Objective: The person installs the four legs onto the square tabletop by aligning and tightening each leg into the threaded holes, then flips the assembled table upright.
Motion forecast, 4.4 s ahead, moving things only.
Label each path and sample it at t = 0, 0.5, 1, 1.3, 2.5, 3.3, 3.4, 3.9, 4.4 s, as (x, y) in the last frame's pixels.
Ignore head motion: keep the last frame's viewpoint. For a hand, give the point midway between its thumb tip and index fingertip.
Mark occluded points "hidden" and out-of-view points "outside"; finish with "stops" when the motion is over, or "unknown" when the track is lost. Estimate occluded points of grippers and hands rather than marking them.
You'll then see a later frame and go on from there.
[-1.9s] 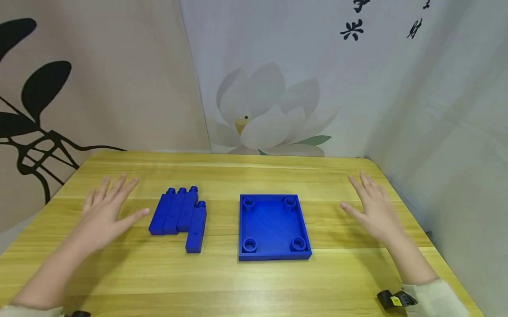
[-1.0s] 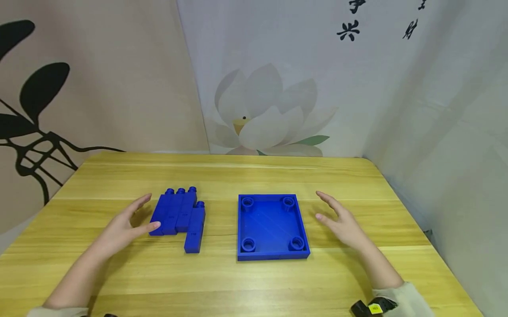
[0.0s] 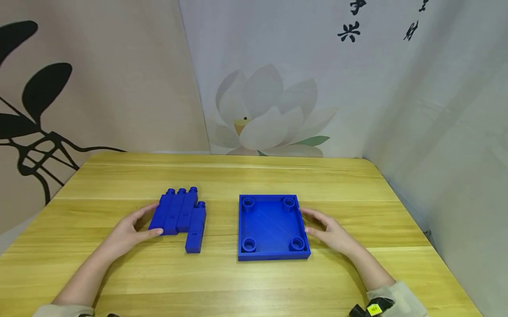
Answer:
blue square table leg with threaded tip: (162, 212) (161, 212) (160, 212) (159, 210) (154, 203) (156, 195) (160, 194) (180, 191) (207, 188)
left hand: (157, 216) (156, 216) (155, 215) (151, 214) (141, 213) (143, 205) (146, 204) (165, 200) (192, 195)

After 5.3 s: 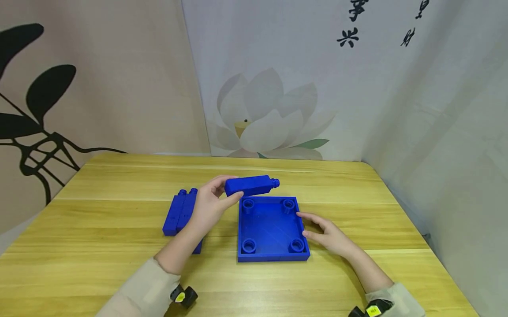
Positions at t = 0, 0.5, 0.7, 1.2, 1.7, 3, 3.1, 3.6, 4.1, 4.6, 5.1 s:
blue square table leg with threaded tip: (252, 185) (264, 177) (267, 176) (277, 179) (285, 181) (291, 186) (292, 187) (293, 191) stops
left hand: (236, 186) (248, 173) (253, 171) (267, 171) (276, 173) (290, 171) (291, 172) (294, 176) (294, 180) stops
right hand: (295, 222) (295, 222) (294, 222) (296, 231) stops

